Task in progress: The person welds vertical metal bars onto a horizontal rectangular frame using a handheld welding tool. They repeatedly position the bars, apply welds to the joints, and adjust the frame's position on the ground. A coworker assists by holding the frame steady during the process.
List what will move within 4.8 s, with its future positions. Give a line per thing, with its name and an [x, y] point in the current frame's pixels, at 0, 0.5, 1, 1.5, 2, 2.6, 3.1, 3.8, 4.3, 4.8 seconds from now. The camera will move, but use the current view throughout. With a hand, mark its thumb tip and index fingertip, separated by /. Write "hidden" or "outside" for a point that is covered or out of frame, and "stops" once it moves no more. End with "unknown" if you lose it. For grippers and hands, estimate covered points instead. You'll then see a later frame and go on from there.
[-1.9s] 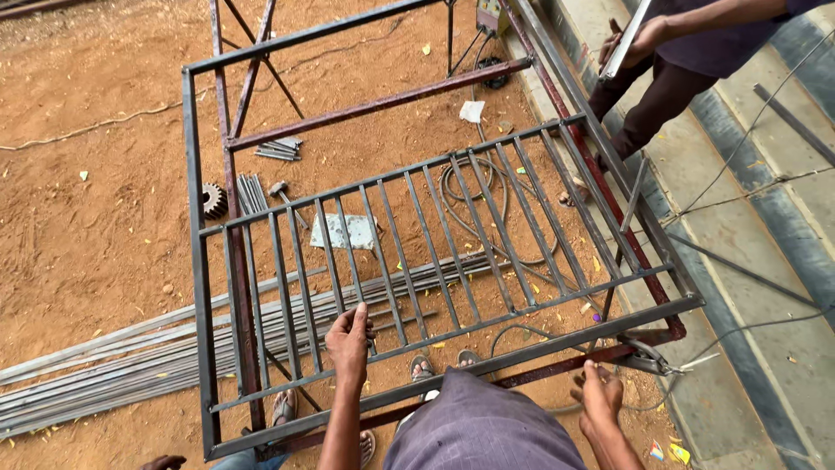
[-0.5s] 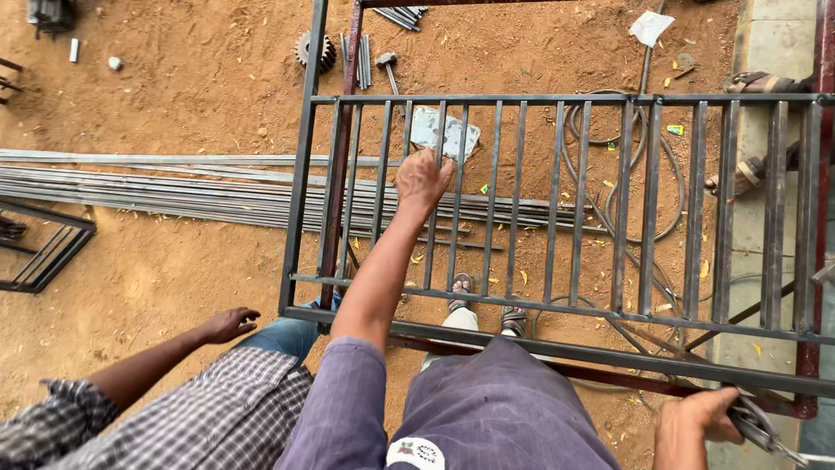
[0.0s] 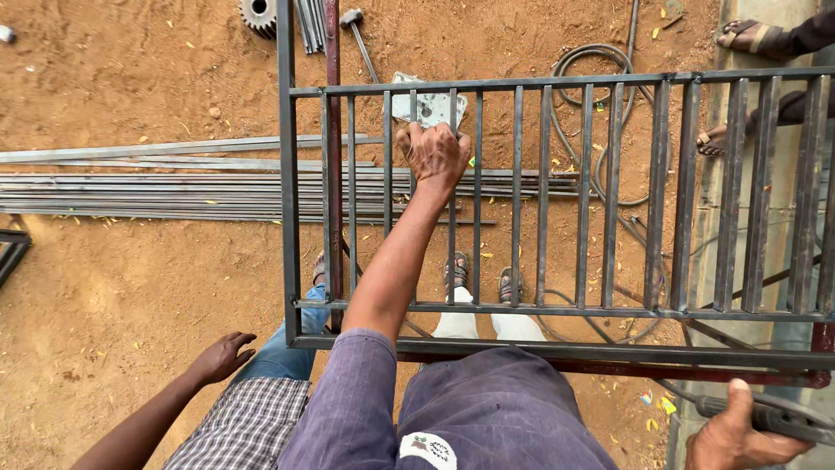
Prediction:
black welding electrode holder with rod: [772, 418] [759, 373] [677, 215] [572, 86] [507, 122] [499, 128] [500, 131] [501, 132] [495, 136] [495, 138]
left hand: [464, 139]/[448, 143] [464, 136]/[453, 143] [471, 136]/[458, 142] [469, 137]/[459, 149] stops
right hand: [736, 394]/[795, 404] [696, 367]/[743, 367] [635, 285]/[695, 200] [545, 147]/[591, 82] [478, 164]/[526, 103] [477, 175]/[519, 111] [477, 177]/[520, 113] [477, 179]/[520, 118] stops

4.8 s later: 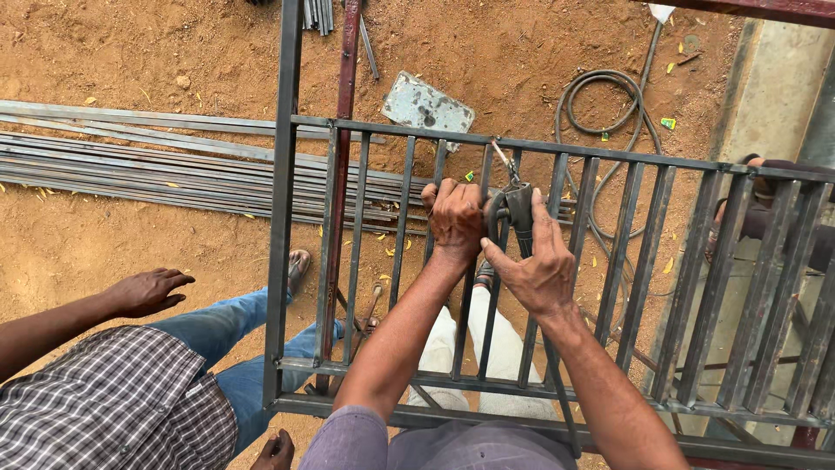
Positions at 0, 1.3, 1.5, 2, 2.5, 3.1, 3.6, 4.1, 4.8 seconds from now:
black welding electrode holder with rod: [519, 211] [612, 250] [676, 311] [696, 407] outside outside outside outside outside
thin square steel bar: [472, 260] [469, 260] [466, 256] [460, 227] [464, 245] [474, 233] [471, 247] [473, 256] [469, 262]
left hand: [496, 192]/[477, 202] [487, 195]/[474, 204] [485, 210]/[471, 214] [468, 282]/[452, 280] [458, 298]/[452, 300] [458, 290]/[454, 285] [457, 302]/[468, 273] [461, 317]/[461, 315] [461, 322]/[457, 319]
right hand: [486, 246]/[541, 190] [570, 273]/[628, 223] [633, 326]/[693, 286] [647, 411]/[718, 394] outside/[691, 456] outside outside outside outside/[503, 464]

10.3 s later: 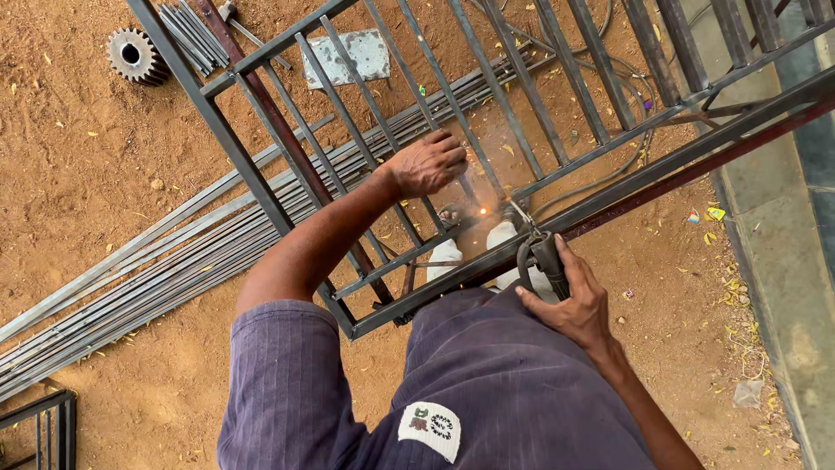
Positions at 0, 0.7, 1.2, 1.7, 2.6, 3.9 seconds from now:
black welding electrode holder with rod: [548, 264] [587, 278] [606, 284] [665, 279] [811, 268] outside
thin square steel bar: [425, 108] [420, 111] [424, 105] [343, 189] stops
left hand: [455, 169]/[450, 167] [454, 170]/[443, 171] [462, 163]/[445, 174] [421, 91]/[411, 94] [426, 134]/[403, 139] [401, 101]/[386, 104]
right hand: [520, 291]/[559, 234] [543, 286]/[594, 237] [549, 281]/[602, 232] [597, 281]/[654, 240] [706, 259]/[786, 243] [731, 71]/[788, 76]

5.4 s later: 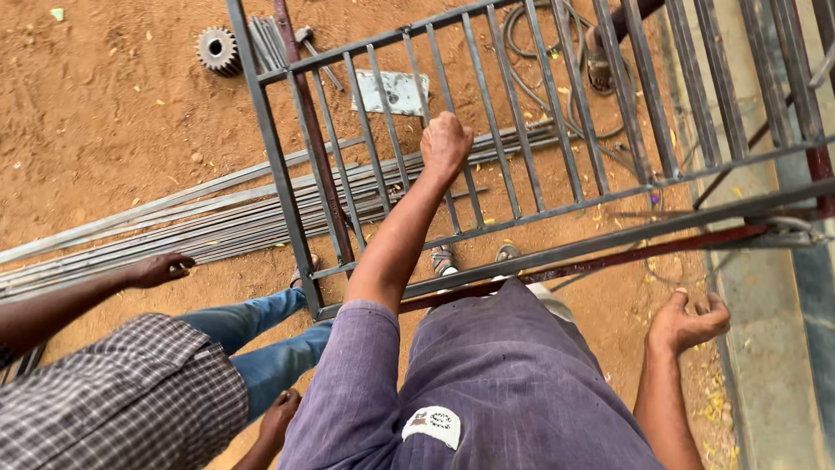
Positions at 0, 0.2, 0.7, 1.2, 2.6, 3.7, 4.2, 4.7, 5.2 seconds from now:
black welding electrode holder with rod: [780, 235] [780, 235] [780, 235] [780, 235] [660, 89] [446, 43] [444, 52] [447, 55] [443, 49]
thin square steel bar: [455, 129] [453, 128] [446, 148] [443, 164] [446, 158] stops
left hand: [457, 128]/[453, 137] [457, 127]/[453, 135] [442, 122]/[436, 127] [437, 115]/[431, 126] [446, 114]/[439, 126] [445, 108]/[440, 119] [446, 110]/[439, 119] [444, 111]/[439, 119] [449, 120]/[441, 115]
right hand: [686, 292]/[714, 292] [674, 315]/[698, 318] [694, 292]/[722, 301] [728, 272]/[754, 304] [643, 130]/[661, 102] [449, 105]/[468, 39] [447, 112]/[465, 46] [448, 114]/[466, 49] [448, 106]/[457, 47]

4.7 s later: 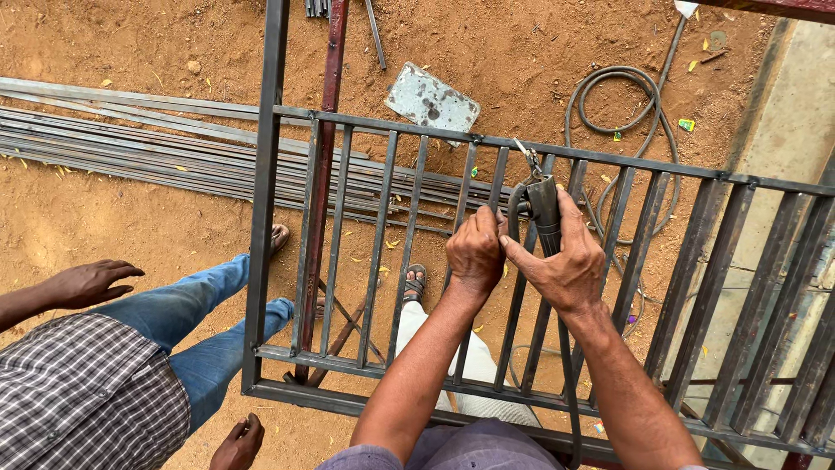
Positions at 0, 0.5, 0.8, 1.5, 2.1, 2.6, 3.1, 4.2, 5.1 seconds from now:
black welding electrode holder with rod: [543, 211] [544, 212] [542, 215] [538, 211] [538, 209] [537, 209] [569, 226] [708, 431] outside
thin square steel bar: [481, 264] [481, 264] [478, 265] [479, 263] [480, 261] [479, 261] [477, 265] [514, 237] [507, 248]
left hand: [499, 214]/[489, 219] [499, 225]/[494, 218] [497, 210]/[486, 219] [498, 211]/[487, 218] [496, 214]/[490, 216] [499, 211]/[487, 217] [499, 209]/[487, 219] [498, 308]/[488, 307] [500, 286]/[496, 283]
right hand: [507, 243]/[560, 188] [511, 240]/[555, 191] [503, 241]/[560, 190] [505, 244]/[554, 190] [504, 243]/[552, 188] [504, 243]/[552, 188] [526, 244]/[584, 197] [652, 420]/[700, 396] outside/[658, 466]

